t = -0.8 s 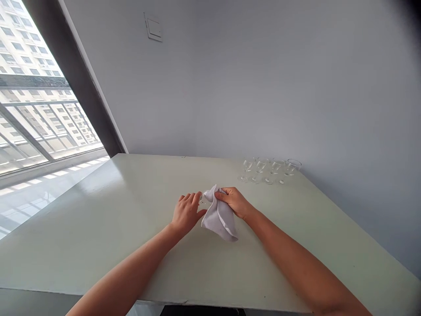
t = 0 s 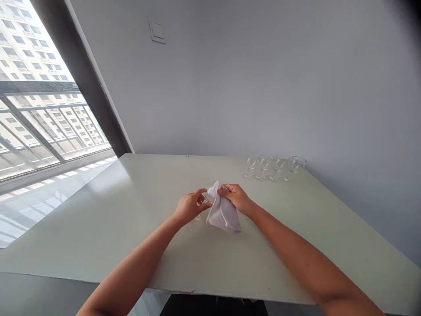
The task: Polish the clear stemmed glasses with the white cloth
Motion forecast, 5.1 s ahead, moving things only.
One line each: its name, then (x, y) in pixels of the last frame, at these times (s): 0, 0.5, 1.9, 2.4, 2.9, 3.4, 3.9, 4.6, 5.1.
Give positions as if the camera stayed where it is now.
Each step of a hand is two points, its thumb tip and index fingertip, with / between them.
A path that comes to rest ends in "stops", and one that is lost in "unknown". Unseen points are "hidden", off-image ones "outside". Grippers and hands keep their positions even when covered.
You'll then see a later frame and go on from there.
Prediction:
white cloth: (222, 210) (220, 209) (246, 184) (217, 209) (218, 225) (219, 208) (211, 205) (217, 184) (224, 233)
clear stemmed glass: (210, 196) (210, 194) (203, 198) (212, 194) (203, 199) (195, 192) (192, 190) (200, 187) (209, 203)
left hand: (211, 204)/(208, 195) (208, 199)/(205, 197) (196, 202)/(205, 214) (207, 197)/(213, 198) (211, 205)/(213, 193) (202, 193)/(197, 189) (199, 190)/(197, 191) (197, 193)/(197, 182) (207, 199)/(213, 191)
right hand: (220, 192)/(222, 197) (219, 192)/(220, 197) (247, 175)/(242, 171) (221, 190)/(213, 191) (213, 204)/(208, 209) (218, 196)/(220, 201) (213, 203)/(208, 199) (222, 190)/(219, 185) (224, 207)/(220, 209)

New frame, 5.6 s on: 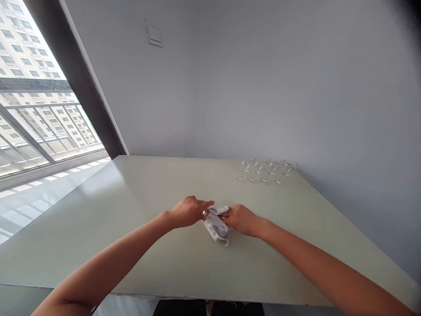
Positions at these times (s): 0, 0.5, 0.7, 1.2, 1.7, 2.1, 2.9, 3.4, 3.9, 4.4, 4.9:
white cloth: (216, 225) (230, 204) (215, 208) (217, 231) (231, 232) (233, 230) (233, 230) (232, 231) (233, 226) (215, 216) (216, 196)
clear stemmed glass: (205, 212) (207, 200) (210, 187) (194, 174) (262, 178) (307, 181) (300, 176) stops
left hand: (206, 215)/(212, 207) (209, 205)/(212, 204) (207, 188)/(213, 193) (198, 176)/(196, 172) (238, 214)/(235, 193) (225, 238)/(232, 229) (221, 226)/(231, 219) (215, 222)/(224, 209) (215, 213)/(217, 213) (192, 204)/(201, 194) (234, 208)/(227, 193)
right hand: (225, 222)/(219, 225) (237, 199)/(227, 189) (223, 214)/(210, 202) (221, 225)/(216, 206) (249, 188)/(249, 195) (296, 187)/(296, 191) (294, 191)/(297, 190) (238, 217)/(231, 204) (246, 210)/(250, 209) (236, 230)/(232, 227) (244, 209)/(243, 215)

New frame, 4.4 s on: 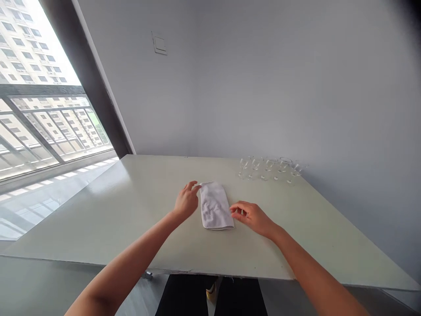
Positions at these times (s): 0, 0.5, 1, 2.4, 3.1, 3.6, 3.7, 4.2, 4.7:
white cloth: (215, 206) (217, 190) (174, 171) (216, 212) (292, 200) (314, 237) (291, 234) (248, 225) (248, 225)
clear stemmed glass: (243, 166) (243, 166) (243, 166) (243, 166) (243, 166) (243, 166) (243, 166) (243, 166) (233, 167)
left hand: (195, 196)/(203, 187) (233, 201)/(227, 188) (187, 176)/(184, 170) (218, 210)/(218, 201) (197, 194)/(195, 191) (199, 194)/(198, 192) (200, 194)/(198, 192) (200, 194)/(200, 193) (198, 191)/(198, 190)
right hand: (233, 215)/(230, 214) (241, 200)/(241, 206) (242, 203)/(243, 209) (224, 214)/(220, 204) (288, 206)/(288, 198) (305, 243)/(308, 230) (287, 242)/(286, 225) (245, 186)/(242, 184) (228, 174)/(228, 173)

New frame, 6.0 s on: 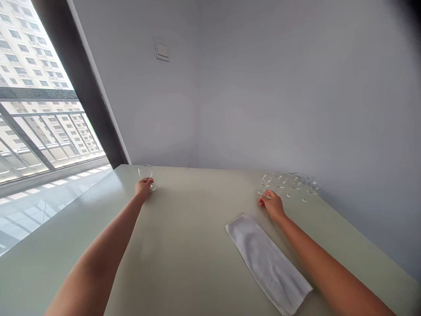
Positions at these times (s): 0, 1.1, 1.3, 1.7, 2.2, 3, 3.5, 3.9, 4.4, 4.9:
clear stemmed glass: (265, 183) (177, 196) (137, 188) stops
clear stemmed glass: (280, 184) (280, 184) (280, 184) (280, 184) (280, 184) (212, 201) (131, 202) (127, 202) stops
clear stemmed glass: (297, 184) (297, 184) (297, 184) (297, 184) (297, 184) (297, 184) (297, 184) (297, 184) (297, 184) (271, 188)
left hand: (154, 180)/(153, 180) (185, 200)/(185, 201) (152, 192)/(151, 194) (148, 191)/(145, 192) (136, 205)/(134, 199) (214, 226)/(211, 215) (142, 204)/(141, 205) (137, 205)/(136, 208) (125, 218)/(118, 214) (125, 219)/(122, 216)
right hand: (261, 196)/(264, 191) (204, 215)/(202, 201) (239, 219)/(234, 217) (289, 226)/(284, 226) (278, 194)/(282, 190) (209, 222)/(205, 208) (250, 219)/(245, 207) (285, 219)/(283, 208) (289, 196)/(296, 189) (262, 193)/(264, 188)

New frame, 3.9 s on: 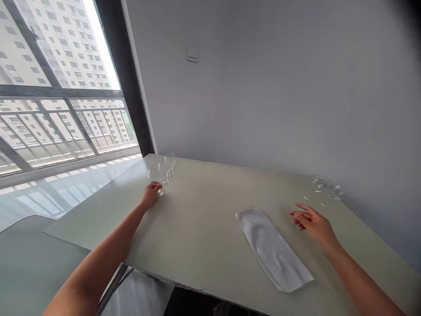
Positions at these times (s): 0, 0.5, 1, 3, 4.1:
clear stemmed glass: (334, 194) (334, 194) (334, 194) (313, 188) (131, 206)
clear stemmed glass: (316, 186) (316, 186) (284, 185) (143, 190) (142, 191)
left hand: (163, 184)/(161, 186) (153, 193)/(147, 189) (154, 192)/(152, 190) (149, 198)/(147, 194) (143, 210)/(141, 211)
right hand: (294, 213)/(294, 205) (304, 197)/(313, 191) (274, 189)/(277, 185) (292, 193)/(295, 192) (248, 221)/(242, 218)

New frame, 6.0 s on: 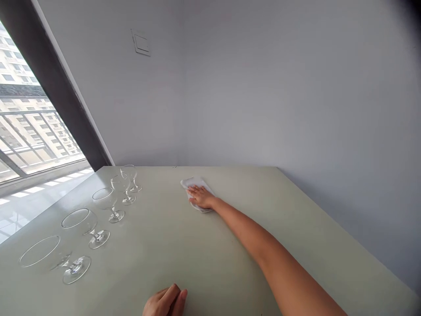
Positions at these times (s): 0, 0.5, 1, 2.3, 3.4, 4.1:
white cloth: (198, 193) (272, 182) (274, 195) (282, 219) (237, 210) (237, 206)
clear stemmed glass: (130, 177) (130, 177) (130, 177) (130, 177) (157, 176) (200, 200)
right hand: (190, 200)/(188, 191) (263, 181)/(263, 177) (263, 195)/(263, 189) (268, 222)/(271, 211) (233, 213)/(231, 209) (243, 204)/(240, 199)

